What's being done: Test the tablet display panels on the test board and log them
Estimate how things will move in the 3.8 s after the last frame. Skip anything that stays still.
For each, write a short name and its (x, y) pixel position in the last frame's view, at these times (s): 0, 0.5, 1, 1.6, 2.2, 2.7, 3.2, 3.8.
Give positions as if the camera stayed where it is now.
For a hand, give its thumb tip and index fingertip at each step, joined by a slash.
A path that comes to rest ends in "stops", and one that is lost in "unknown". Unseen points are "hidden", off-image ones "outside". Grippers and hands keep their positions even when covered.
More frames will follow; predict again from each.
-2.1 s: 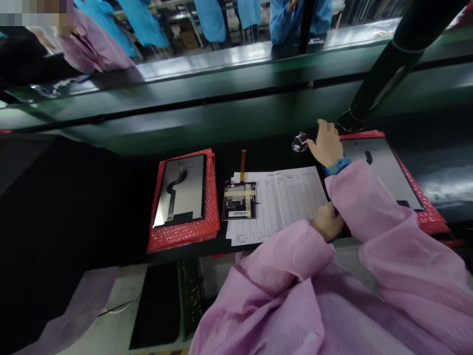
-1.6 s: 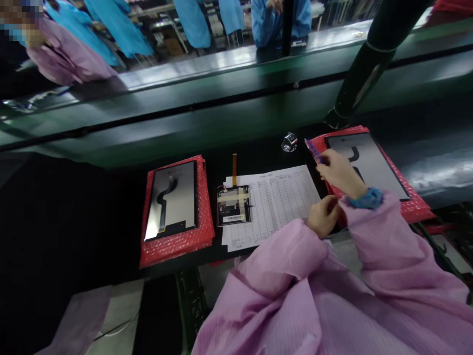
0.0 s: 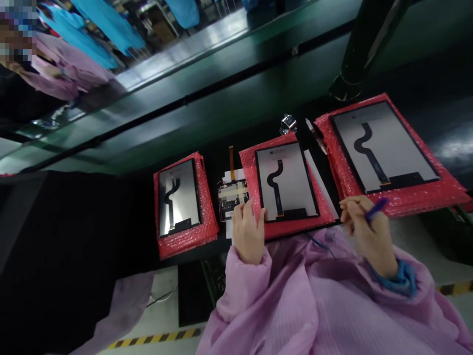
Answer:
red bubble wrap sleeve: (288, 226) (278, 222) stops
blue pen: (372, 211) (344, 229) (353, 208) (315, 210) (401, 200) (451, 165) outside (337, 208)
blue pen cap: hidden (308, 248) (260, 220) (267, 210) (267, 210) (263, 212) (263, 216) (302, 226)
left hand: (268, 208)/(260, 202) (311, 249)/(304, 262) (259, 224)/(264, 226) (268, 213)/(269, 207) (268, 214)/(267, 208) (266, 214)/(263, 210) (267, 217)/(267, 212) (303, 229)/(309, 225)
right hand: (343, 202)/(337, 208) (308, 221)/(317, 244) (301, 194)/(303, 199) (287, 201)/(299, 211) (354, 180)/(362, 180) (400, 160)/(414, 173) (437, 159)/(440, 177) (305, 202)/(311, 220)

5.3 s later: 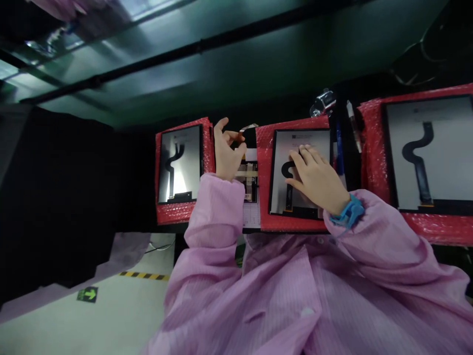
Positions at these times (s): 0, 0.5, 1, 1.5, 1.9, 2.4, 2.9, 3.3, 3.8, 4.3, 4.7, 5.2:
orange test board flex cable: (239, 139) (243, 134) (259, 152) hidden hidden hidden hidden hidden hidden (254, 159) stops
left hand: (245, 141)/(233, 121) (245, 130)/(251, 132) (262, 148)/(263, 158) (270, 161)/(265, 171) (269, 162)/(268, 171) (273, 167)/(271, 172) (274, 166)/(270, 171) (275, 166)/(271, 171) (274, 165)/(270, 168) (258, 203)/(256, 192) (265, 205)/(261, 191) (263, 200)/(257, 186)

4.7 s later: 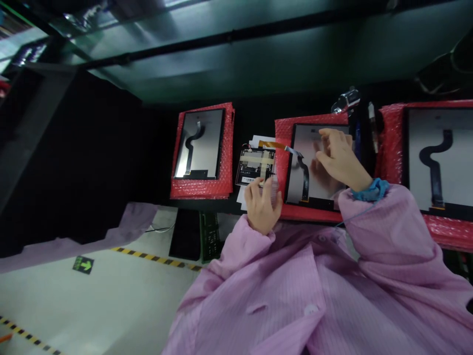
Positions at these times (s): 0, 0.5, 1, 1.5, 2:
tablet display panel: (316, 168) (321, 166) (321, 166) (278, 151) (271, 149)
left hand: (277, 192)/(274, 179) (275, 188)/(271, 174) (297, 195)/(294, 181) (258, 137)/(270, 122) (250, 146)/(250, 128)
right hand: (320, 155)/(315, 134) (347, 173)/(345, 156) (343, 198)/(352, 181) (304, 182)/(291, 165) (289, 176)/(297, 154)

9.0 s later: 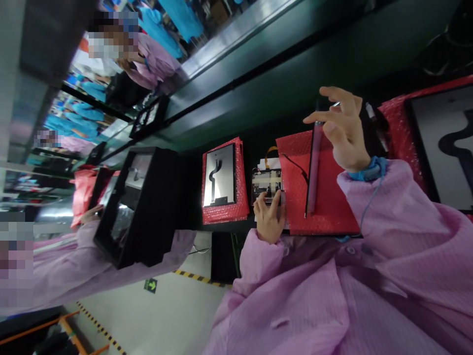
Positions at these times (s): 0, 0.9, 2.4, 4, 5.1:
tablet display panel: (314, 160) (336, 170) (325, 170) (326, 168) (221, 177)
red bubble wrap sleeve: (321, 187) (321, 187) (321, 187) (336, 224) (227, 213)
orange test board flex cable: (271, 151) (271, 151) (288, 174) (269, 150) (269, 150)
left hand: (282, 204)/(280, 191) (288, 208)/(289, 191) (287, 175)/(285, 183) (319, 210)/(277, 179) (211, 189)/(205, 190)
right hand: (320, 119)/(299, 119) (354, 161)/(355, 137) (293, 177)/(293, 181) (354, 108)/(368, 90) (314, 145)/(311, 139)

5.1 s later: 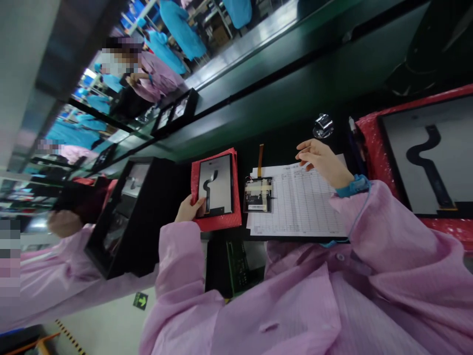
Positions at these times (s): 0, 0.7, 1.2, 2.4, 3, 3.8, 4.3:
tablet display panel: (436, 158) (436, 158) (436, 158) (306, 181) stops
red bubble wrap sleeve: (443, 225) (443, 225) (465, 237) (310, 227) stops
orange test board flex cable: (260, 160) (260, 160) (260, 160) (260, 160) (261, 154) (249, 152) (261, 157)
left hand: (205, 197)/(199, 198) (333, 206)/(336, 207) (394, 198)/(383, 188) (278, 195)/(281, 191) (260, 163)/(255, 150) (252, 151)/(254, 152) (261, 156)/(267, 160)
right hand: (299, 156)/(297, 151) (372, 209)/(374, 197) (403, 225)/(392, 224) (339, 204)/(347, 191) (293, 162)/(288, 158) (294, 184)/(291, 161) (283, 171)/(282, 153)

